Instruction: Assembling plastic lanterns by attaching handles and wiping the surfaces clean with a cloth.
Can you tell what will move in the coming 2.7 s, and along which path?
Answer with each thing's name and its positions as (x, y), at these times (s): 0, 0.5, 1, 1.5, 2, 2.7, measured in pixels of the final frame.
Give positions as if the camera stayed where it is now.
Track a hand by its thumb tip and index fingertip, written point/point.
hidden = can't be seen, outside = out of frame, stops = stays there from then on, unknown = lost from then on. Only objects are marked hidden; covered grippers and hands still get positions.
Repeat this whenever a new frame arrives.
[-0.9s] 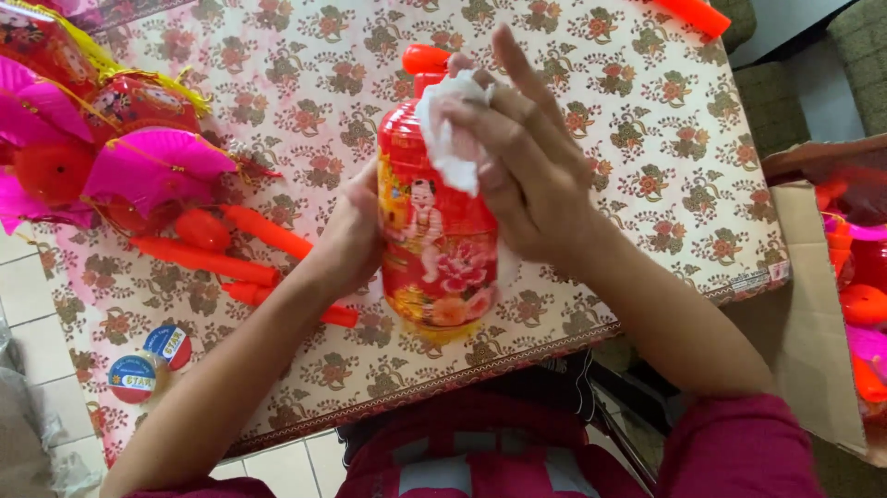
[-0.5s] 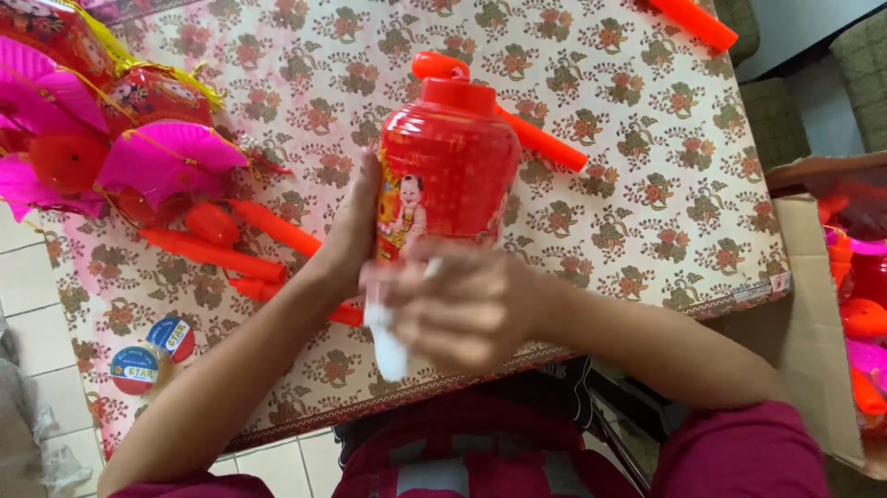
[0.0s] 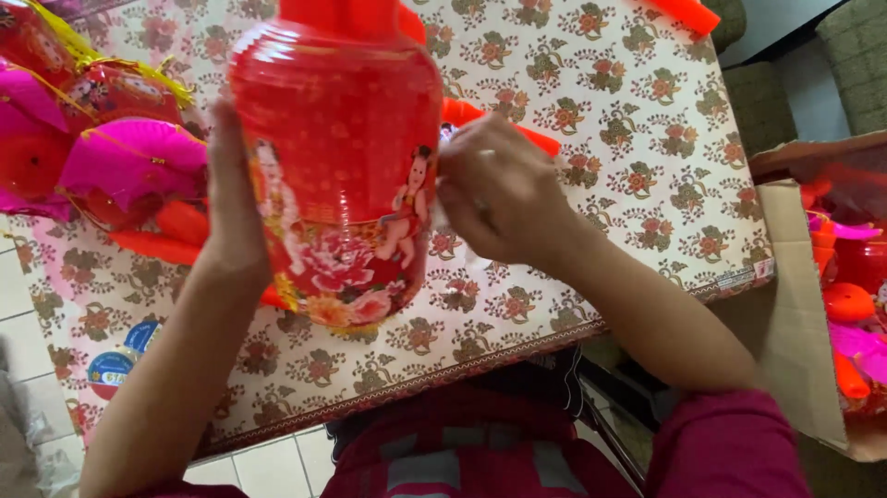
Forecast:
red printed plastic lantern: (340, 166) (276, 150) (278, 160) (432, 155) outside outside
white wiping cloth: (446, 214) (429, 216) (465, 207) stops
orange plastic lantern handle: (502, 127) (502, 127) (529, 51) (592, 161) outside outside
left hand: (220, 103)/(328, 127) (114, 129)/(255, 65) (74, 132)/(274, 60) (341, 191)/(335, 187) outside outside
right hand: (450, 174)/(438, 183) (390, 226)/(388, 203) (497, 67)/(513, 17) (537, 208)/(584, 83) outside outside

